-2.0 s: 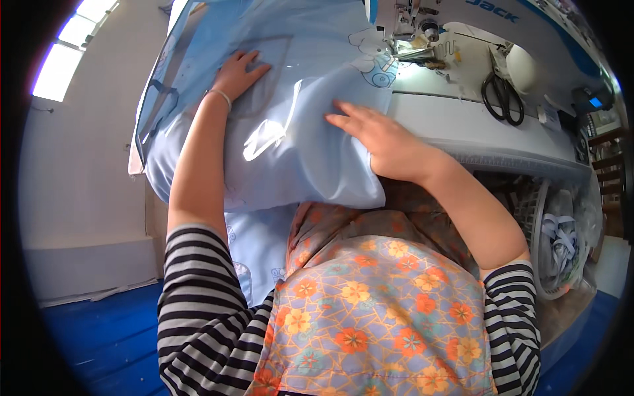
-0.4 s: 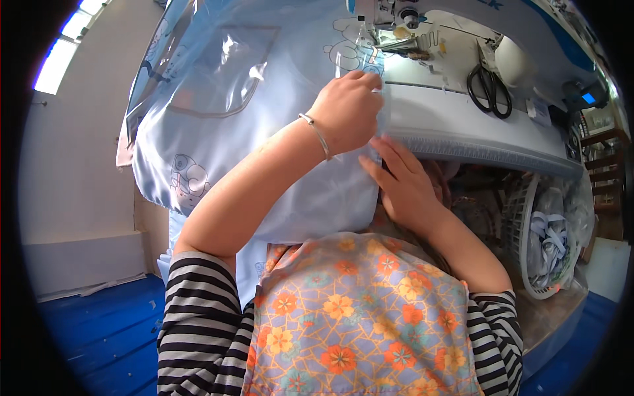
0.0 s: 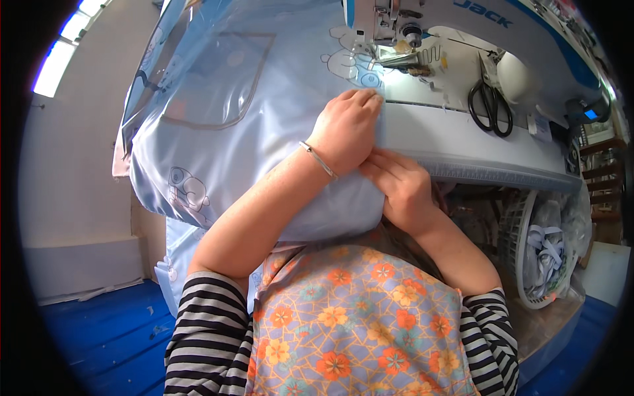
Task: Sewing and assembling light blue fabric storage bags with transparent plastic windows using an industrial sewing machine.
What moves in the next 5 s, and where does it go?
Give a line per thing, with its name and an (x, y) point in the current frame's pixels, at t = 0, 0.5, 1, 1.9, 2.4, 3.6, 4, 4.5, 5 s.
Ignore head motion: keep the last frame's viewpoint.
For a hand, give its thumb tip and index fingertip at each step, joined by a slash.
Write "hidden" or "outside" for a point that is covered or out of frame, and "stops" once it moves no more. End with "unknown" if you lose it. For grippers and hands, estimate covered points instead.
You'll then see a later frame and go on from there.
light blue fabric bag with clear plastic windows: (256, 117) (257, 114) (220, 106) (244, 107) (241, 110) (231, 81) stops
metal bobbin case: hidden hidden hidden hidden hidden hidden hidden (403, 200) (400, 164)
left hand: (369, 118)/(376, 102) (369, 94)/(377, 82) (363, 87)/(369, 75) (371, 109)/(368, 79) (321, 165)/(331, 147) (446, 146)/(449, 138) (419, 156)/(422, 151) (400, 213)/(410, 192) (395, 174)/(405, 150)
right hand: (378, 179)/(364, 163) (378, 173)/(360, 154) (358, 176)/(349, 155) unknown

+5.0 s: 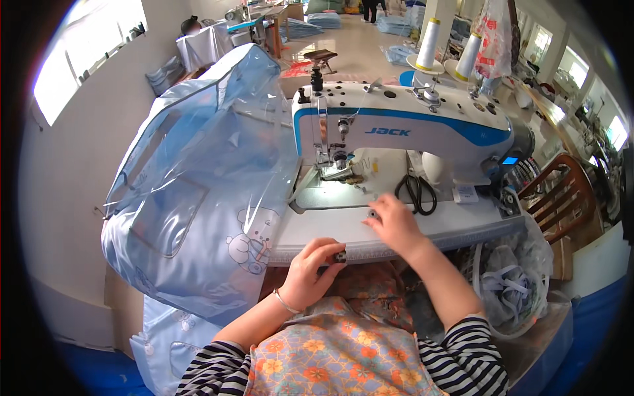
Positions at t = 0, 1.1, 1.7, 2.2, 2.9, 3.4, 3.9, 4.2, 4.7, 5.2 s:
metal bobbin case: (339, 257) (324, 263) (329, 269) (323, 268) (338, 232) (343, 240) (355, 255) (328, 294) hidden hidden
bobbin wound with white thread: hidden hidden hidden (479, 96) (363, 217) (358, 235) (353, 252) (328, 292) hidden hidden
left hand: (337, 265)/(341, 247) (323, 272)/(327, 255) (329, 276)/(333, 260) (325, 279)/(325, 261) (337, 239)/(340, 226) (350, 245)/(354, 234) (351, 251)/(355, 244) (329, 288)/(336, 283) unknown
right hand: (375, 211)/(376, 201) (385, 191)/(391, 188) (427, 93)/(432, 93) (474, 104)/(484, 91) (368, 227)/(359, 206) (349, 247)/(342, 231) (364, 228)/(374, 234) (375, 230)/(379, 215) (377, 231)/(376, 221) (381, 233)/(380, 222)

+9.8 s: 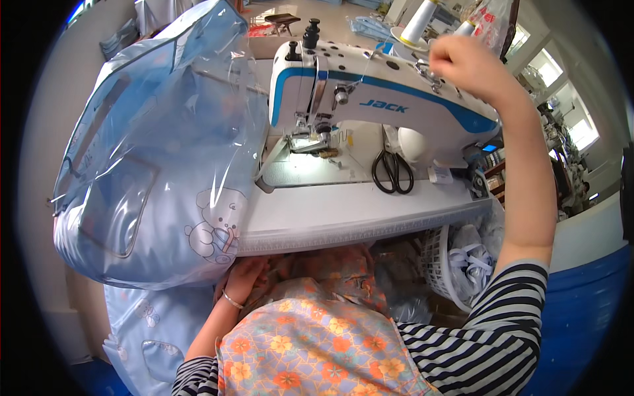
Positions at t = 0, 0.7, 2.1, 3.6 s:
right hand: (441, 58)/(448, 59) (407, 118)/(403, 113) (362, 162)/(358, 160) (444, 51)/(446, 55)

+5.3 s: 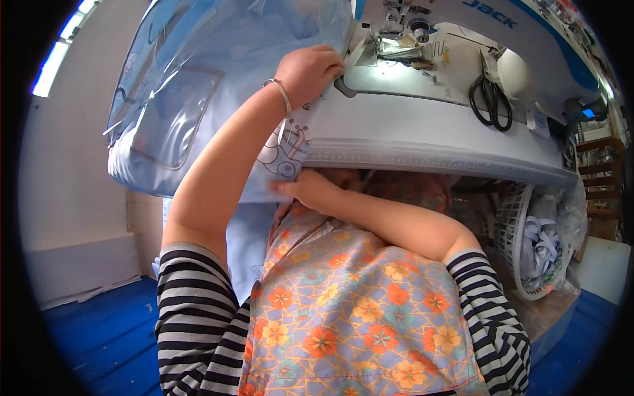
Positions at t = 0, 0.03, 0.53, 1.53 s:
light blue fabric bag with clear plastic windows: (220, 99) (223, 101) (251, 119) (247, 121)
black-handled scissors: (488, 96) (488, 96) (488, 96) (417, 106)
left hand: (340, 68)/(337, 66) (341, 69)/(339, 66) (377, 84)/(374, 80) (377, 62)/(376, 60)
right hand: (273, 195)/(272, 185) (272, 197)/(270, 187) (489, 127)/(493, 119) (431, 130)/(427, 95)

